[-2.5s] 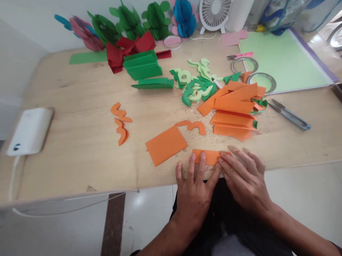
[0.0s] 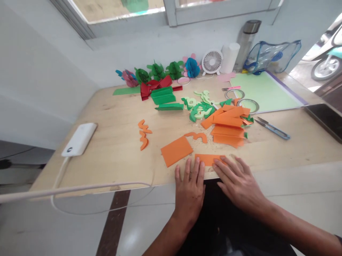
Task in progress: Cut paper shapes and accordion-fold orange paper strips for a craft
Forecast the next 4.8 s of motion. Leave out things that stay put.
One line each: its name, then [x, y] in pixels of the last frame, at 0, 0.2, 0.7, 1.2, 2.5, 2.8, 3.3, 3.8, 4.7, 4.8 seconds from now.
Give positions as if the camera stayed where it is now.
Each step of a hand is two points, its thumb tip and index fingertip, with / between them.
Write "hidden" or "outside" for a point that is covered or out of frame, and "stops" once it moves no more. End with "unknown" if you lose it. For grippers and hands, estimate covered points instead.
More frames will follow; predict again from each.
folded orange paper strip: [209, 160] [211, 161] [208, 162] [208, 164] [177, 148] [176, 150] [174, 149] [174, 151] stops
left hand: [205, 182]/[204, 164] [204, 182]/[201, 164] [205, 182]/[202, 164] [203, 180]/[201, 163] [173, 159]/[172, 151] [174, 161]/[172, 152] [172, 160]/[173, 161] [165, 158]/[169, 159] [162, 156]/[163, 153] [163, 157]/[163, 152]
right hand: [219, 181]/[212, 168] [234, 178]/[226, 165] [213, 157]/[218, 159] [211, 159]/[215, 160] [186, 153]/[182, 148] [185, 154]/[182, 150] [184, 150]/[187, 152] unknown

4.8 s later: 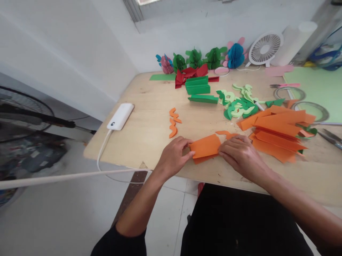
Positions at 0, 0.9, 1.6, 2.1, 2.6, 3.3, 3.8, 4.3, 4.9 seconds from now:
folded orange paper strip: [205, 149] [206, 150] [220, 153] [227, 164] [237, 172] [244, 169] [234, 169] [233, 167] [231, 167]
blue-handled thread snips: [332, 139] [332, 139] [332, 139] [332, 139] [332, 139] outside outside [279, 195] [274, 191]
left hand: [192, 151]/[193, 146] [191, 152]/[193, 148] [202, 168]/[207, 171] [216, 179]/[221, 185] [227, 181]/[231, 169] [228, 180]/[243, 172] [222, 174]/[231, 173] [226, 173]/[236, 162] [225, 174]/[233, 167]
right hand: [222, 151]/[220, 157] [223, 153]/[219, 160] [237, 156]/[235, 142] [238, 175]/[234, 162] [251, 171]/[241, 169] outside outside [288, 202]/[279, 212] [276, 200]/[270, 208]

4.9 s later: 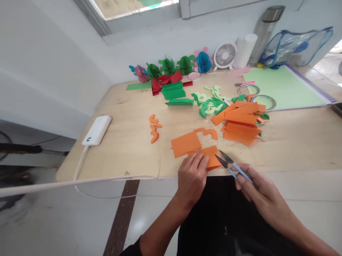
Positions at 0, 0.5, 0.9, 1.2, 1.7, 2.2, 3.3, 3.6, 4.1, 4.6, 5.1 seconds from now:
folded orange paper strip: [207, 159] [209, 159] [204, 161] [203, 163] [181, 179] [178, 178] [168, 164] [191, 161] [195, 161] stops
flat orange paper rectangle: [186, 144] [186, 144] [186, 144] [186, 144] [186, 144] [185, 140] [187, 124] [194, 122] stops
blue-handled thread snips: [233, 168] [236, 180] [224, 164] [222, 162] [189, 150] [183, 152] [186, 136] [213, 139] [220, 183] [216, 183] [219, 180]
left hand: [203, 166]/[209, 158] [205, 167]/[211, 156] [202, 168]/[207, 163] [200, 169]/[205, 165] [176, 184]/[180, 181] [171, 184]/[176, 182] [160, 173]/[163, 167] [186, 167]/[191, 163] [195, 171]/[202, 157] [198, 172]/[203, 157] [197, 172]/[205, 158]
right hand: [238, 176]/[238, 184] [242, 189]/[242, 200] [222, 169]/[220, 166] [219, 166]/[217, 162] [195, 149]/[196, 151] [195, 148]/[194, 152] [194, 135]/[192, 136] [211, 144]/[211, 148] [220, 190]/[217, 200] [215, 190]/[211, 200] [215, 183]/[211, 193]

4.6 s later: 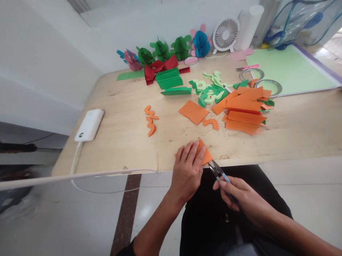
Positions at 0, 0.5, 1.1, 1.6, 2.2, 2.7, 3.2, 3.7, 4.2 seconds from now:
folded orange paper strip: [197, 154] [197, 154] [196, 155] [196, 155] [194, 155] [194, 155] [193, 154] [200, 161] [201, 160]
blue-handled thread snips: [221, 175] [223, 172] [226, 167] [226, 169] [223, 175] [224, 178] [220, 176] [222, 175] [225, 169]
left hand: [200, 164]/[204, 148] [199, 164]/[206, 149] [202, 167]/[207, 151] [203, 168]/[206, 157] [200, 168]/[204, 165] [199, 168]/[202, 164] [198, 166]/[206, 159] [211, 178]/[207, 153] [201, 169]/[206, 151]
right hand: [218, 181]/[214, 190] [218, 174]/[214, 183] [220, 167]/[216, 180] [223, 170]/[217, 182] [220, 178]/[216, 192] [221, 180]/[217, 195] [217, 178]/[214, 191] [216, 174]/[214, 185] [218, 170]/[215, 182]

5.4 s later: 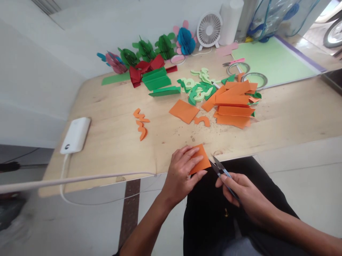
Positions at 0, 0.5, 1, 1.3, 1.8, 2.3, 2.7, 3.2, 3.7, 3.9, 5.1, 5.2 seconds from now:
blue-handled thread snips: [222, 171] [223, 173] [223, 173] [222, 173] [219, 168] [219, 167] [224, 162] [226, 167] [226, 169] [225, 170] [226, 174] [225, 174]
left hand: [205, 170]/[204, 159] [205, 170]/[205, 159] [201, 168]/[203, 161] [197, 165]/[203, 163] [202, 169]/[206, 164] [198, 168]/[207, 153] [198, 169]/[207, 153] [212, 175]/[207, 158] [211, 176]/[207, 158] [211, 178]/[208, 157] stops
right hand: [218, 174]/[217, 188] [219, 176]/[218, 191] [220, 176]/[218, 191] [218, 175]/[217, 190] [213, 169]/[213, 180] [213, 169]/[212, 179] [216, 163]/[216, 174] [220, 169]/[219, 181] [221, 172]/[219, 185] [220, 174]/[219, 187] [220, 176]/[220, 191] [220, 176]/[221, 191]

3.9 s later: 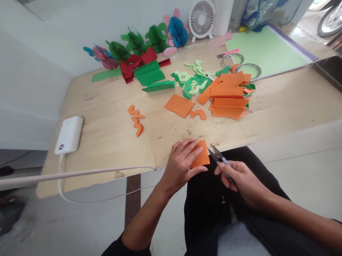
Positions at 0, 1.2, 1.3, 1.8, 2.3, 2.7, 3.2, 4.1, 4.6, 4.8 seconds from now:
folded orange paper strip: [195, 154] [195, 154] [195, 154] [195, 154] [195, 154] [195, 154] [197, 154] [197, 155] [167, 112] [164, 101]
blue-handled thread snips: [221, 160] [222, 164] [222, 164] [223, 167] [224, 169] [224, 170] [217, 157] [237, 143] [278, 87] [275, 76]
left hand: [208, 168]/[204, 149] [206, 169]/[203, 150] [206, 169]/[203, 150] [206, 169]/[202, 150] [206, 169]/[202, 150] [206, 170]/[203, 150] [201, 164]/[205, 147] [194, 162]/[206, 150] [168, 125]/[173, 105] [167, 110]/[170, 93]
right hand: [216, 164]/[216, 176] [216, 166]/[217, 180] [216, 166]/[217, 180] [218, 170]/[219, 184] [219, 171]/[220, 186] [219, 172]/[220, 187] [211, 158]/[211, 170] [232, 142]/[229, 154] [276, 88]/[277, 88] [275, 78]/[275, 78]

